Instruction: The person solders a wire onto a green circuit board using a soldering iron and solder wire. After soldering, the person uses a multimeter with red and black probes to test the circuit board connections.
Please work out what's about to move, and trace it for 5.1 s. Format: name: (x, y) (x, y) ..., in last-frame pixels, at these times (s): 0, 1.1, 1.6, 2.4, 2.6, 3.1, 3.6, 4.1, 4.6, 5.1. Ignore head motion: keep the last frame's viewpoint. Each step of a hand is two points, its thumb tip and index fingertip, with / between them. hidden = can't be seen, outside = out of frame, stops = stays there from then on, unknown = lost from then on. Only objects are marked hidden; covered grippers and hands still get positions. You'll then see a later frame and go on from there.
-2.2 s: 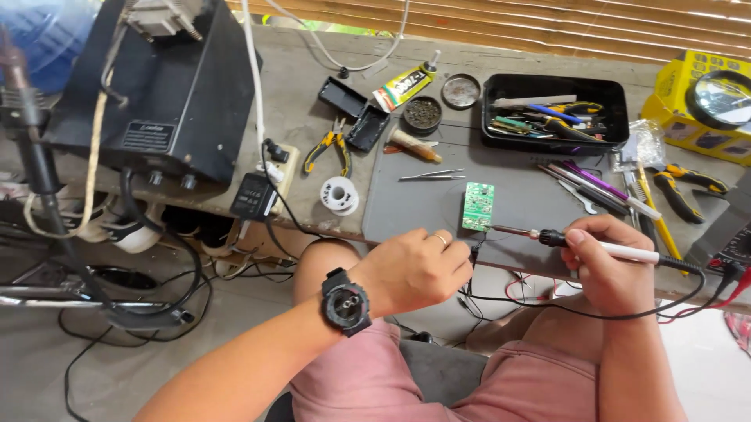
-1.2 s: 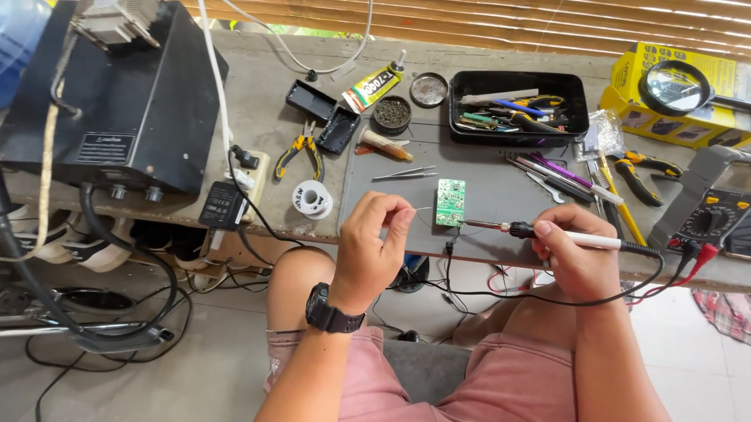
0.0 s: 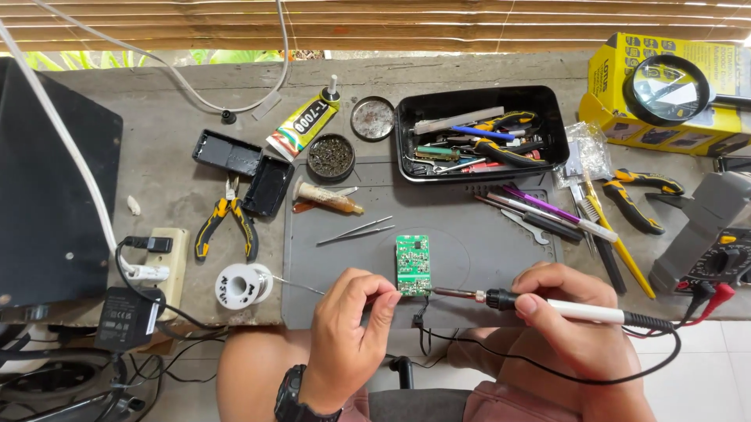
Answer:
white and black soldering iron: (530, 305) (544, 282) (533, 277) stops
right hand: (521, 300)/(517, 296) (538, 297)/(530, 269) (521, 261)/(513, 277) (514, 263)/(506, 275) (514, 263)/(506, 275) (514, 264)/(506, 276) (514, 266)/(505, 277) (516, 267)/(508, 275) stops

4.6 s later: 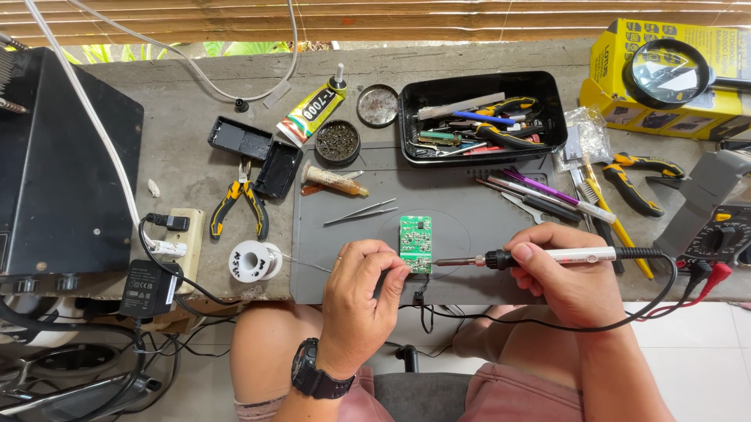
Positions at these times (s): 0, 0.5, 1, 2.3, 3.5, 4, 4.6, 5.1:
solder wire strand: (329, 271) (328, 271) (329, 271) (327, 271) (326, 270) (327, 271) (322, 268) (304, 271)
left hand: (402, 266)/(400, 265) (401, 266)/(399, 267) (402, 266)/(400, 267) (396, 267)/(394, 264) (392, 267)/(392, 266) (392, 267)/(392, 266) (386, 264)/(385, 263) (357, 284)/(361, 289)
right hand: (516, 245)/(511, 256) (516, 246)/(513, 257) (515, 247)/(511, 258) (514, 249)/(511, 259) (516, 249)/(512, 259) (516, 250)/(512, 258) (534, 248)/(526, 257) (532, 255)/(524, 246)

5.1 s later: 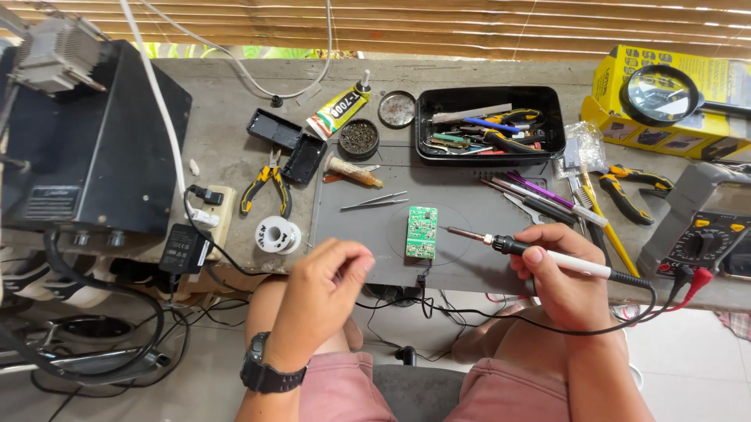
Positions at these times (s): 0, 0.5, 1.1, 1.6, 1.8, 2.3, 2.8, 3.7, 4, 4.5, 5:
white and black soldering iron: (530, 252) (528, 250) (448, 305) (367, 287) (431, 274) (468, 283) (131, 238) outside outside outside hidden
solder wire strand: (319, 249) (333, 268) stops
left hand: (367, 258)/(369, 264) (367, 283)/(365, 264) (393, 340)/(399, 323) (347, 332)/(352, 317) (361, 329)/(366, 316) (409, 320)/(410, 308) (323, 345)/(333, 346) (82, 251)/(77, 234) (86, 239)/(75, 215) (131, 269)/(108, 246) outside/(516, 416)
right hand: (527, 248)/(521, 242) (518, 250)/(528, 235) (438, 303)/(441, 301) (372, 312)/(365, 279) (438, 299)/(427, 277) (469, 304)/(461, 282) (158, 227)/(139, 193) outside outside (212, 162)/(213, 137) (566, 338)/(565, 314)

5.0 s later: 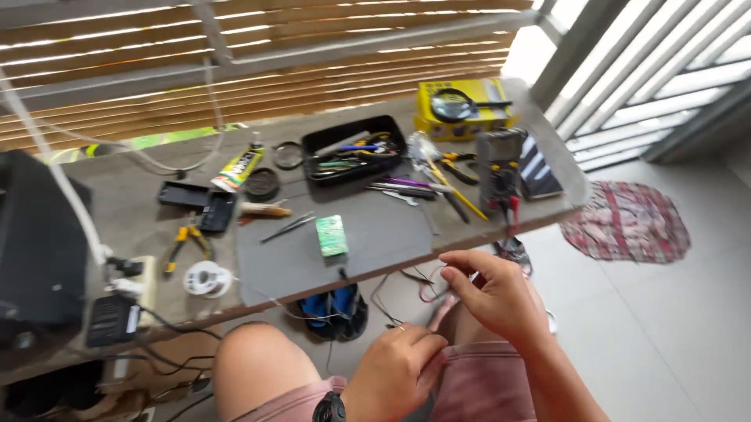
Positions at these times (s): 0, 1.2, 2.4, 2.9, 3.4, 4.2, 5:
red multimeter probe: hidden hidden hidden hidden hidden (473, 289) (434, 336)
black multimeter probe: hidden hidden hidden hidden hidden (446, 325) (421, 323)
left hand: (447, 355)/(444, 348) (453, 357)/(458, 355) (461, 355)/(462, 356) (461, 355)/(461, 356) (455, 351)/(456, 349) (452, 336)/(447, 308) (435, 311)/(439, 333)
right hand: (445, 272)/(441, 259) (488, 183)/(498, 189) (478, 188)/(481, 183) (508, 194)/(499, 187) (499, 245)/(492, 244) (472, 269)/(470, 278) (455, 330)/(436, 286)

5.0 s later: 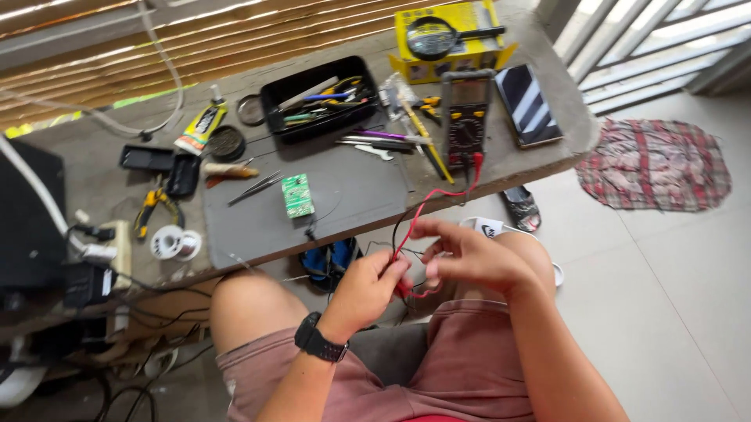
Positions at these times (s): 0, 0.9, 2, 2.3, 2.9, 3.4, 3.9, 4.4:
red multimeter probe: (402, 282) (343, 285) (342, 318) (338, 306) (356, 310) (388, 216) (398, 200) (361, 186)
black multimeter probe: (391, 270) (333, 281) (334, 298) (325, 282) (275, 259) (284, 297) (268, 250) (246, 209)
left hand: (406, 258)/(408, 280) (339, 284)/(357, 276) (320, 324)/(325, 278) (315, 308)/(324, 276) (282, 259)/(288, 247) (311, 273)/(304, 264) (289, 239)/(271, 235) (232, 192)/(257, 206)
right hand: (424, 279)/(414, 233) (351, 316)/(325, 250) (350, 297)/(344, 292) (330, 295)/(312, 259) (329, 329)/(326, 347) (408, 195)/(347, 218) (359, 191)/(359, 197) (331, 178)/(326, 174)

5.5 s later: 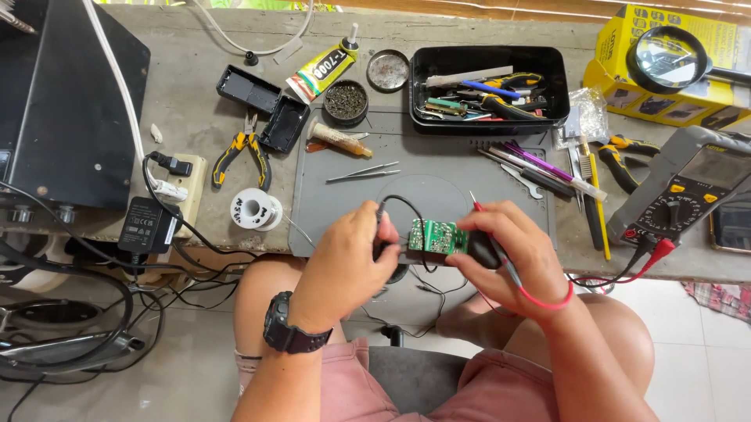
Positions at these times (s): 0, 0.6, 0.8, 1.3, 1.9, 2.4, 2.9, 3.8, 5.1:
green circuit board: (437, 238) (435, 236) (437, 234) (431, 232) (429, 229) (429, 229) (430, 228) (439, 221) (448, 194)
red multimeter probe: (498, 247) (463, 275) (471, 273) (471, 265) (463, 262) (465, 262) (465, 262) (484, 262) (498, 257)
black multimeter probe: (378, 234) (357, 214) (376, 208) (359, 209) (357, 209) (356, 208) (356, 208) (355, 212) (377, 214)
left hand: (393, 247)/(382, 239) (389, 212)/(361, 236) (399, 212)/(380, 225) (404, 215)/(369, 228) (395, 210)/(367, 227) (393, 212)/(368, 226) (393, 212)/(367, 225) (387, 217)/(367, 227) (406, 209)/(397, 209)
right hand: (456, 254)/(459, 226) (416, 262)/(444, 255) (419, 261)/(453, 257) (420, 255)/(448, 245) (420, 262)/(437, 217) (425, 259)/(438, 220) (425, 258)/(438, 220) (453, 247)/(455, 217) (461, 234)/(463, 223)

